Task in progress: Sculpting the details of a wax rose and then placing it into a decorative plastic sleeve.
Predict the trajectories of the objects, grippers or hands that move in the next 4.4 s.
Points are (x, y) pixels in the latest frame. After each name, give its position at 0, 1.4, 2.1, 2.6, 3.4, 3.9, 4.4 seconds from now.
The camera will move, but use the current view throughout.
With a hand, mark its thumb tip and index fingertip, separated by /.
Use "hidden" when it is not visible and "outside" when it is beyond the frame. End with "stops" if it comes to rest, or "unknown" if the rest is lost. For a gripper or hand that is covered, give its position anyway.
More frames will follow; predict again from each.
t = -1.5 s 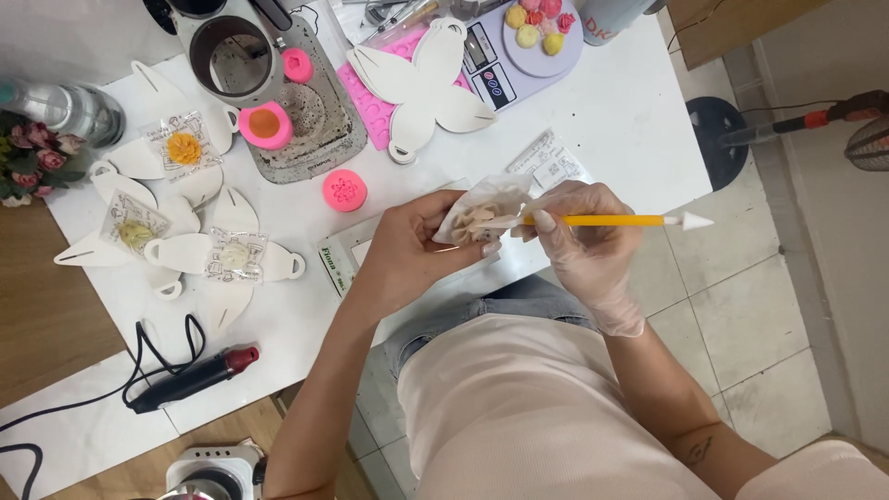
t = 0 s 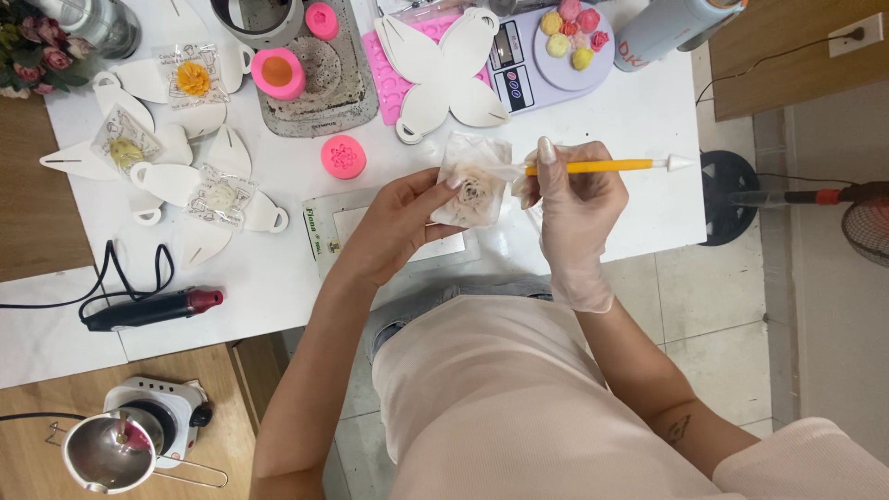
cream wax rose: (474, 192) (464, 187) (471, 199) (470, 201) (469, 196) (446, 166) (459, 183)
yellow sculpting tool: (590, 167) (589, 152) (580, 151) (578, 142) (580, 141) (587, 146) (563, 155)
white tissue: (474, 175) (476, 181) (481, 192) (478, 192) (480, 189) (449, 153) (455, 165)
left hand: (453, 184)/(469, 177) (468, 206)/(470, 177) (479, 223)/(477, 185) (478, 224)/(474, 182) (473, 208)/(473, 178) (414, 168)/(438, 154) (423, 175)/(447, 165)
right hand: (547, 150)/(549, 164) (531, 154)/(542, 163) (528, 148)/(536, 160) (528, 137)/(533, 154) (531, 138)/(538, 154) (554, 132)/(549, 150) (525, 143)/(517, 148)

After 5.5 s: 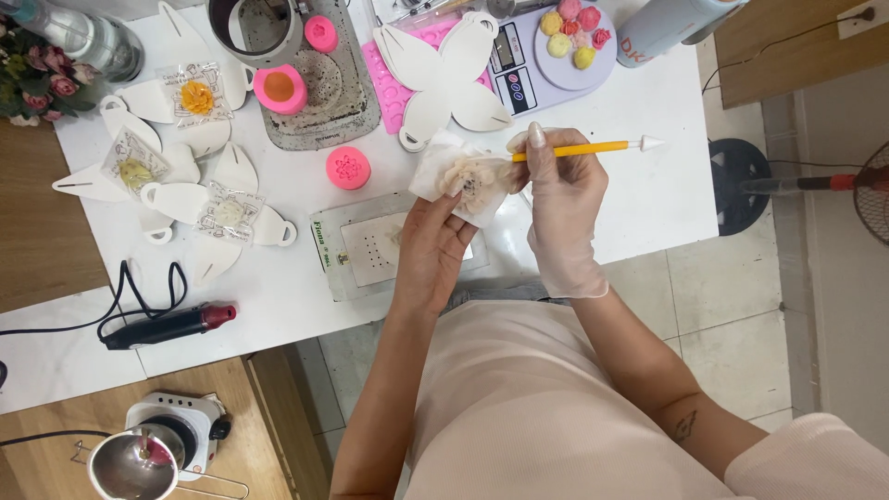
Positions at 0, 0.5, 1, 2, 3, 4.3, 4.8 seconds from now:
cream wax rose: (469, 182) (468, 182) (452, 174) (453, 169) (487, 197) (555, 144) (612, 110)
yellow sculpting tool: (575, 150) (587, 146) (587, 159) (557, 167) (541, 232) (620, 147) (657, 116)
white tissue: (456, 176) (460, 178) (444, 167) (440, 169) (435, 211) (497, 193) hidden
left hand: (451, 192)/(458, 166) (418, 181)/(445, 159) (405, 172)/(433, 148) (430, 178)/(444, 159) (401, 208)/(436, 194) (492, 206)/(489, 177) (518, 236)/(511, 220)
right hand: (538, 134)/(528, 144) (555, 127)/(544, 137) (571, 138)/(549, 150) (518, 156)/(506, 162) (510, 191)/(488, 180) (577, 133)/(547, 125) (608, 127)/(617, 106)

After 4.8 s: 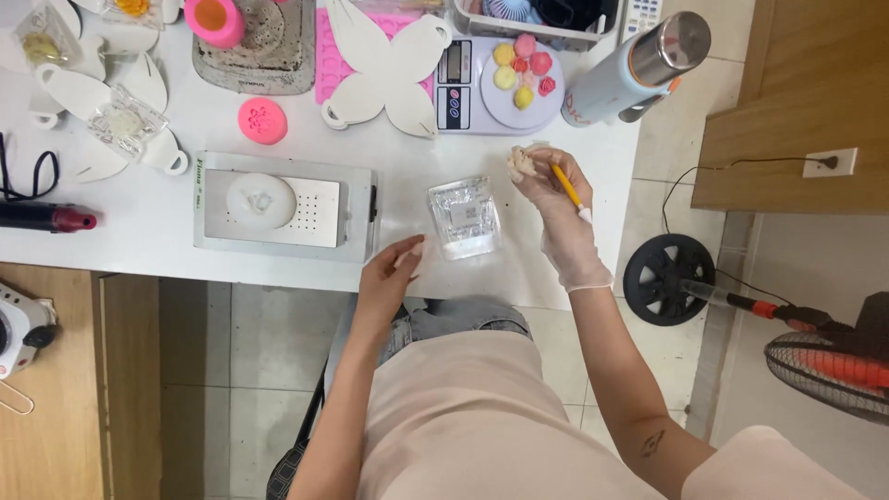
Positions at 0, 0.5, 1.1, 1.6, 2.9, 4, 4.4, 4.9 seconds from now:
cream wax rose: (525, 164) (528, 188) (512, 190) (517, 193) (519, 194) (504, 202) (507, 202) (502, 193)
yellow sculpting tool: (565, 185) (542, 209) (523, 210) (527, 213) (526, 215) (515, 223) (515, 223) (511, 216)
stack of printed plastic sleeves: (464, 217) (468, 208) (468, 208) (473, 200) (469, 212) (475, 213) (477, 214) (470, 212)
left hand: (416, 254)/(421, 238) (456, 228)/(425, 225) (457, 216)/(436, 213) (440, 200)/(436, 203) (447, 221)/(424, 211) (445, 220)/(447, 215) (460, 224)/(446, 220) (459, 218)/(444, 220)
right hand: (517, 179)/(531, 161) (515, 202)/(533, 177) (500, 199)/(522, 178) (505, 203)/(527, 181) (509, 207)/(519, 182) (500, 211)/(507, 192) (499, 213)/(507, 192) (494, 207)/(502, 186)

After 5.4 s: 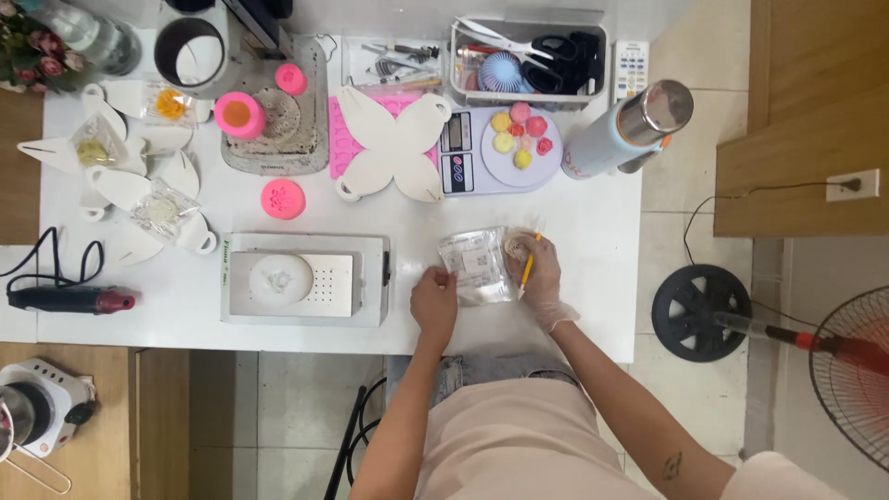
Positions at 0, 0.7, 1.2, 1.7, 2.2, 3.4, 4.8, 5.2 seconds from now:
cream wax rose: (518, 246) (520, 245) (514, 246) (491, 257) (478, 256) (488, 260) (240, 334) (276, 282)
yellow sculpting tool: (528, 267) (532, 263) (527, 268) (502, 275) (492, 270) (503, 273) (274, 333) (313, 286)
printed clear plastic sleeve: hidden hidden hidden hidden hidden (311, 353) (235, 281) (259, 254)
stack of printed plastic sleeves: (478, 265) (478, 275) (476, 272) (469, 273) (467, 278) (466, 295) stops
left hand: (452, 274)/(447, 279) (440, 284)/(437, 282) (445, 278)/(442, 279) (446, 276)/(443, 278) (451, 284)/(446, 282) (279, 375)/(225, 359) (260, 272)/(252, 271) (285, 262)/(279, 251)
right hand: (511, 256)/(520, 237) (514, 255)/(522, 234) (510, 261)/(516, 240) (483, 267)/(489, 248) (473, 264)/(479, 244) (480, 265)/(484, 247) (240, 354)/(241, 308) (275, 302)/(282, 271)

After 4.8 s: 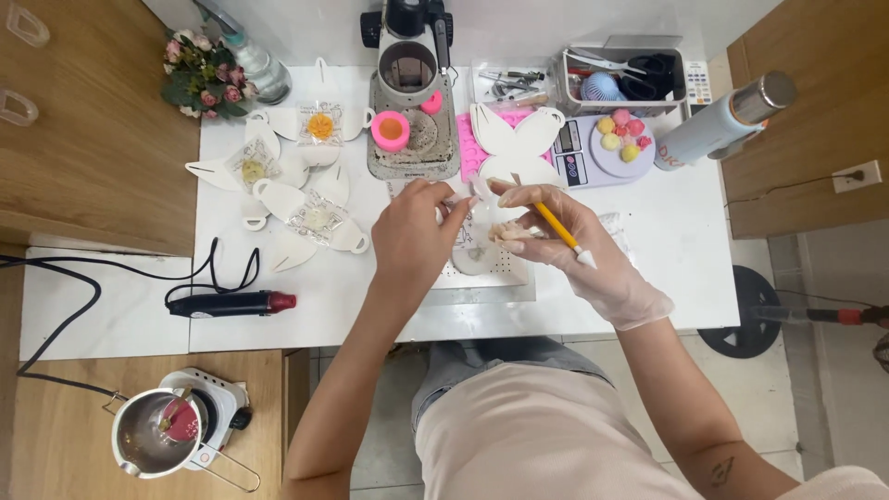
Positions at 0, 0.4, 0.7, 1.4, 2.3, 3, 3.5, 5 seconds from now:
cream wax rose: (510, 235) (523, 192) (538, 184) (545, 174) (547, 182) (552, 178) (555, 199) (527, 202)
yellow sculpting tool: (554, 224) (567, 188) (584, 178) (580, 178) (584, 181) (611, 167) (617, 181) (587, 194)
white tissue: hidden hidden (479, 185) (479, 177) (476, 176) (468, 202) (427, 221) (468, 225)
printed clear plastic sleeve: (469, 203) (486, 178) (459, 145) (500, 159) (496, 161) (483, 154) (473, 161) (475, 177)
left hand: (470, 203)/(452, 208) (496, 191)/(483, 184) (508, 180)/(485, 171) (500, 173)/(480, 140) (503, 175)/(491, 167) (488, 179)/(458, 172) (462, 206)/(448, 195) (493, 200)/(486, 192)
right hand: (516, 251)/(505, 212) (530, 207)/(523, 185) (548, 197)/(540, 174) (542, 190)/(544, 163) (545, 197)/(546, 173) (570, 160)/(545, 150) (571, 177)/(538, 174) (547, 184)/(519, 184)

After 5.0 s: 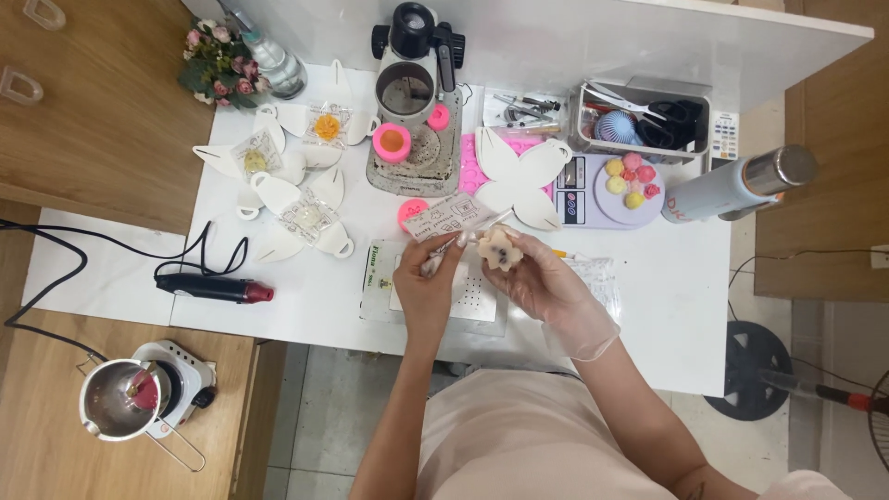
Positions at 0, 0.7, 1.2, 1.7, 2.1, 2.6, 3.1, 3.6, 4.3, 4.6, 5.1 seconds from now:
cream wax rose: (499, 250) (505, 262) (506, 269) (503, 272) (502, 275) (499, 278) (501, 277) (505, 281) (509, 289) (510, 292) (509, 300)
yellow sculpting tool: (558, 253) (565, 260) (564, 264) (558, 265) (553, 266) (537, 265) (543, 263) (554, 267) (540, 267) (536, 268) (533, 272)
white tissue: (432, 264) (431, 278) (458, 305) (439, 299) (450, 310) (451, 311) (452, 319) (425, 325) (427, 326) (414, 328) (420, 340)
printed clear plastic sleeve: (449, 218) (463, 231) (459, 242) (428, 231) (428, 249) (434, 254) (450, 267) (432, 246) (450, 261) (437, 273) (420, 277)
left hand: (459, 245)/(456, 235) (450, 258)/(451, 249) (472, 279)/(445, 240) (452, 271)/(433, 247) (453, 279)/(443, 265) (456, 280)/(454, 272) (467, 293)/(465, 282) (413, 285)/(447, 282) (370, 284)/(469, 289) (371, 282)/(465, 281) (429, 285)/(444, 296)
right hand: (519, 236)/(496, 230) (521, 246)/(498, 235) (520, 253)/(496, 244) (517, 257)/(494, 246) (514, 260)/(495, 249) (508, 261)/(490, 249) (510, 260)/(493, 249) (515, 264)/(491, 255) (517, 268)/(489, 259) (518, 272)/(489, 261) (513, 285)/(485, 270)

